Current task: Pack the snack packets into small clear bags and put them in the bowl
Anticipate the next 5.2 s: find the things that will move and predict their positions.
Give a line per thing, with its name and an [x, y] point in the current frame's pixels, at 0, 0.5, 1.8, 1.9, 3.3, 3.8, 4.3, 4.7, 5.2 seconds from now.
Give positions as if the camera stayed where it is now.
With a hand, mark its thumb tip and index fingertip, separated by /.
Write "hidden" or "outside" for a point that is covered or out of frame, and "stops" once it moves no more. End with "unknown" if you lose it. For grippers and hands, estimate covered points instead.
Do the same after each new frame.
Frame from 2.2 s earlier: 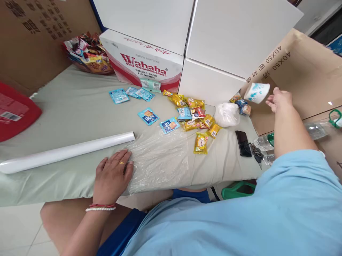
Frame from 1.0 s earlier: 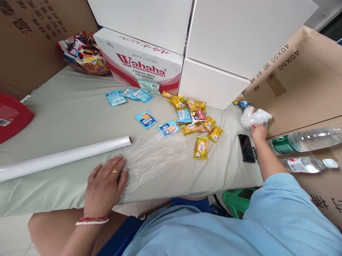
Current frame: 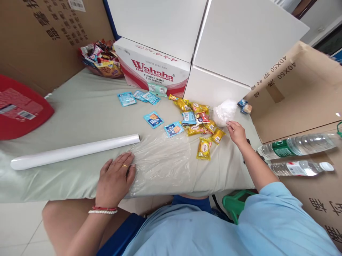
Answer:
translucent red bowl: [103, 61] [103, 61] [122, 109] [149, 101] [264, 109] [245, 114] stops
clear plastic bag: [161, 162] [161, 162] [161, 162] [161, 162] [161, 162] [161, 162] [161, 162] [163, 169] [167, 175]
heap of assorted snack packets: [99, 54] [99, 54] [125, 107] [129, 107] [158, 110] stops
left hand: [133, 166]/[135, 155] [131, 166]/[136, 156] [132, 168]/[136, 158] [131, 168]/[136, 158] [131, 167]/[134, 158] [132, 166]/[134, 157] [136, 166]/[136, 156] [141, 174]/[139, 157] [145, 177]/[142, 158]
right hand: [227, 127]/[224, 124] [187, 110]/[185, 111] [132, 121]/[141, 121] [162, 106]/[169, 110] [263, 128]/[268, 126] [240, 124]/[242, 124] [241, 113]/[242, 113] [182, 197]/[170, 187] [174, 146]/[178, 135]

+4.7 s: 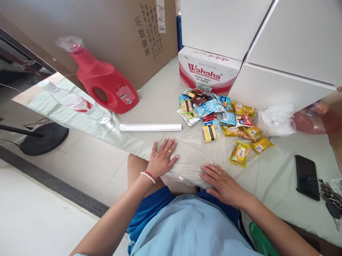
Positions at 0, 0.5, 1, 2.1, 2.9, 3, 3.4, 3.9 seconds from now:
yellow snack packet with black stripe: [210, 133] [210, 136] [225, 138] [198, 157] stops
yellow snack packet with black stripe: [189, 94] [189, 94] [189, 94] [189, 94] [189, 94] [189, 94] [189, 94] [196, 116]
right hand: [206, 190]/[198, 176] [208, 140]/[214, 132] [216, 143]/[220, 132] [203, 119]/[203, 118] [198, 110]/[200, 101] [196, 118]/[196, 110] [192, 97]/[195, 97] [196, 121]/[197, 117]

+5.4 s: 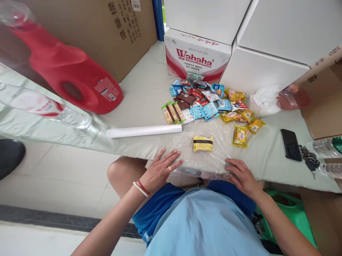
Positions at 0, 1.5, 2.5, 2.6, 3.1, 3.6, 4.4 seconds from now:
clear plastic bag: [202, 155] [215, 144] [199, 150] [199, 150] [206, 150] [219, 147] [205, 143]
left hand: [168, 168]/[183, 160] [198, 144]/[202, 141] [179, 130]/[180, 134] [190, 137]/[186, 138] [194, 151]/[190, 155] [209, 155]/[212, 146] [205, 156]/[210, 148]
right hand: [229, 174]/[224, 168] [201, 124]/[199, 124] [201, 156]/[196, 158] [202, 156]/[197, 158] [203, 156]/[196, 158] [234, 131]/[230, 128] [207, 137]/[202, 138]

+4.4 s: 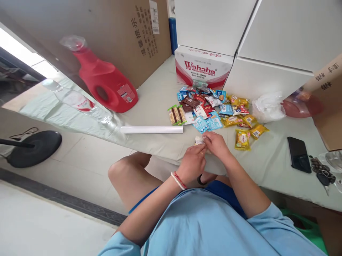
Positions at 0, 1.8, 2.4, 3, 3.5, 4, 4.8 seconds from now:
clear plastic bag: [201, 142] [291, 100] [295, 107] stops
clear plastic bag: hidden hidden hidden [250, 120] [229, 135] [238, 132] [245, 136]
folded whitish plastic bag: hidden hidden hidden [252, 116] [210, 150] [222, 146] [252, 116]
left hand: [202, 154]/[207, 148] [191, 148]/[196, 145] [192, 149]/[195, 146] [199, 147]/[200, 146] [208, 152]/[207, 152] [214, 150]/[208, 151] [217, 146]/[214, 146]
right hand: [205, 137]/[201, 138] [297, 92]/[300, 90] [269, 102]/[269, 103] [249, 126]/[254, 126] [240, 140]/[244, 140] [246, 134]/[249, 128] [244, 143]/[243, 141]

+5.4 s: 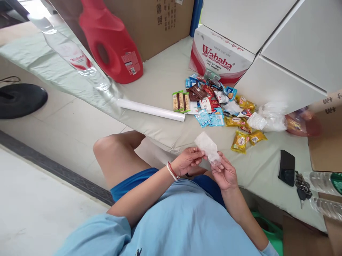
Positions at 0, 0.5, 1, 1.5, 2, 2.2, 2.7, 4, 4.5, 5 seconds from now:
clear plastic bag: [208, 146] [210, 154] [216, 147] [217, 151] [234, 159] [228, 162] [230, 168] [209, 156] [208, 146] [211, 149]
left hand: [206, 151]/[204, 155] [209, 156]/[203, 158] [196, 148]/[193, 152] [213, 143]/[211, 134] [226, 160]/[219, 157] [221, 155]/[212, 156] [227, 161]/[219, 159] [187, 146]/[181, 145] [182, 122]/[175, 123] [204, 144]/[194, 148]
right hand: [219, 158]/[218, 155] [216, 152]/[215, 154] [236, 146]/[235, 149] [225, 159]/[224, 160] [242, 152]/[239, 155] [246, 147]/[244, 151] [241, 147]/[239, 150] [233, 147]/[234, 148] [237, 142]/[239, 143] [230, 142]/[232, 146]

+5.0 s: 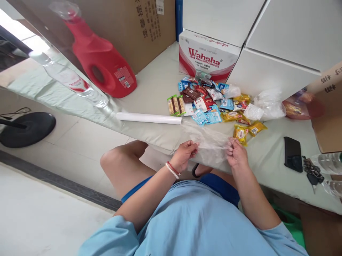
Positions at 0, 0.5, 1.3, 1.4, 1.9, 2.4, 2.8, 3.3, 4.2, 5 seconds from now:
green-edged wafer packets: [176, 105] [176, 105] [176, 105] [176, 105] [176, 105] [190, 104] [205, 138] stops
clear plastic bag: [210, 146] [199, 146] [203, 143] [204, 145] [201, 147] [201, 147] [201, 147] [201, 147] [202, 146] [210, 140]
left hand: [202, 142]/[194, 148] [170, 138]/[166, 142] [195, 142]/[196, 131] [191, 140]/[190, 128] [191, 142]/[189, 128] [191, 141]/[189, 128] [191, 141]/[189, 127] [190, 140]/[189, 128] [169, 151]/[180, 148] [191, 133]/[195, 130]
right hand: [228, 136]/[232, 139] [228, 135]/[227, 140] [215, 153]/[210, 144] [219, 163]/[213, 152] [184, 107]/[190, 107] [190, 109]/[191, 107] [203, 142]/[206, 132] [206, 144]/[205, 133] [219, 168]/[213, 164] [211, 124]/[213, 116]

